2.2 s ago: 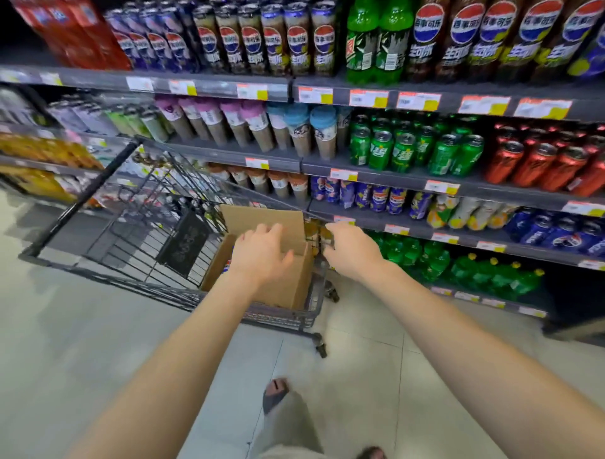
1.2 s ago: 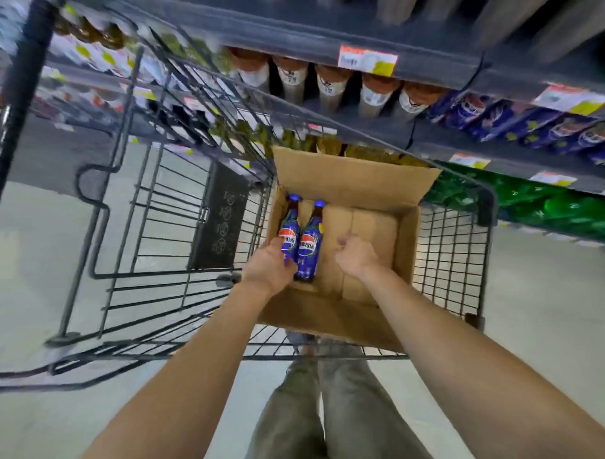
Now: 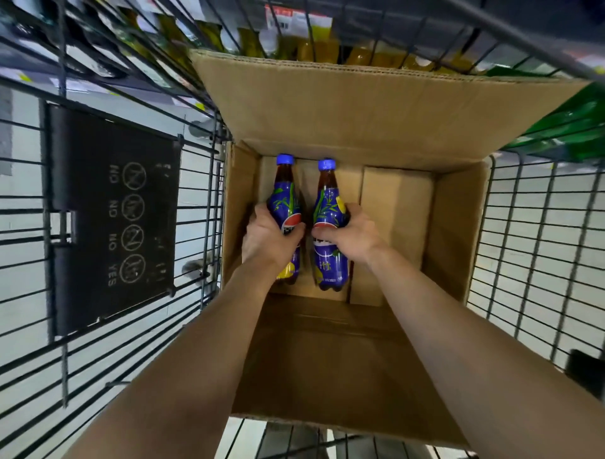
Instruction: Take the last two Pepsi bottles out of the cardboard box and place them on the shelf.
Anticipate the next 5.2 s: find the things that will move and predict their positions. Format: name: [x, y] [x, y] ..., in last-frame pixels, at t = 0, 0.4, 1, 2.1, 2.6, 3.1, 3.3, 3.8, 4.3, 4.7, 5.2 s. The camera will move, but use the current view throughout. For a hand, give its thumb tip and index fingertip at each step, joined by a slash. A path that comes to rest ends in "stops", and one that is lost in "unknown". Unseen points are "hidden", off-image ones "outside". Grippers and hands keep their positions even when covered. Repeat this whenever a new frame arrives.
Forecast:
blue Pepsi bottle with bamboo label: [285, 218] [287, 233] hidden hidden hidden hidden hidden hidden hidden hidden hidden
blue Pepsi bottle with bamboo label: [329, 227] [364, 234] hidden hidden hidden hidden hidden hidden hidden hidden hidden
left hand: [306, 224]/[271, 210] [314, 250]/[272, 200] unknown
right hand: [312, 231]/[332, 212] [337, 252]/[358, 213] unknown

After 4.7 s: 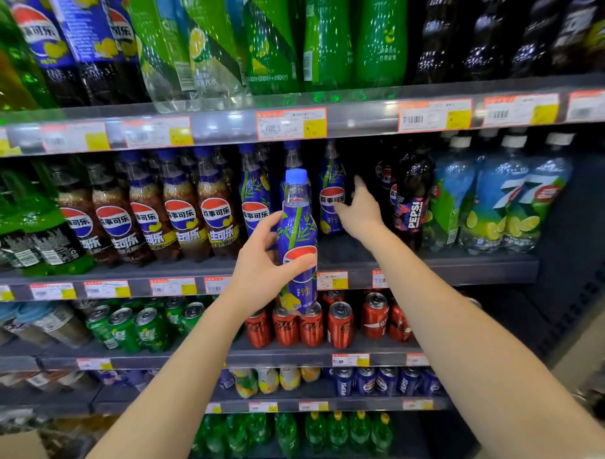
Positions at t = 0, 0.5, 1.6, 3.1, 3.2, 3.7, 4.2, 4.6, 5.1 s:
blue Pepsi bottle with bamboo label: [297, 244] [312, 209] [328, 196] [296, 188] stops
blue Pepsi bottle with bamboo label: [293, 163] [293, 163] [294, 196] [290, 198] stops
left hand: [312, 258]/[290, 215] [336, 225]/[312, 186] [301, 190]/[276, 164] [261, 206]/[229, 187] [258, 198]/[226, 179] [264, 195]/[243, 186] [267, 222]/[243, 202] [265, 220]/[244, 202] [262, 209]/[246, 200]
right hand: [335, 204]/[352, 177] [309, 243]/[320, 196] [315, 216]/[346, 178] [295, 199]/[307, 185] [282, 191]/[298, 169] [283, 189]/[304, 166] [278, 196]/[299, 176] [279, 198]/[307, 168] [286, 210]/[309, 171]

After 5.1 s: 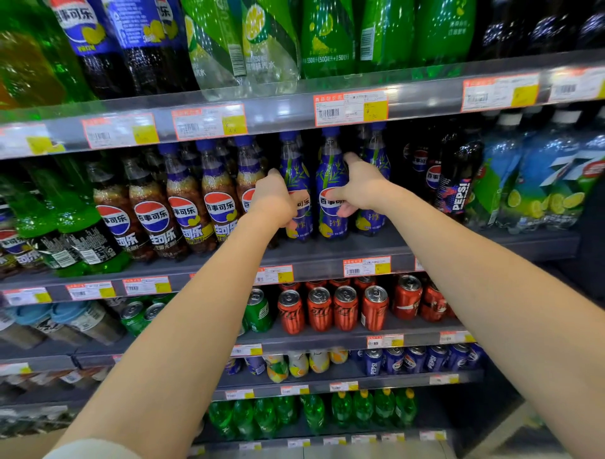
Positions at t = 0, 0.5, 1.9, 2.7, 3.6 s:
left hand: [301, 197]/[284, 189] [300, 194]/[285, 191] [345, 224]/[319, 227] [345, 222]/[320, 227] [336, 220]/[317, 212]
right hand: [326, 197]/[345, 156] [331, 186]/[349, 149] [363, 214]/[381, 188] [362, 213]/[377, 189] [379, 214]/[394, 191]

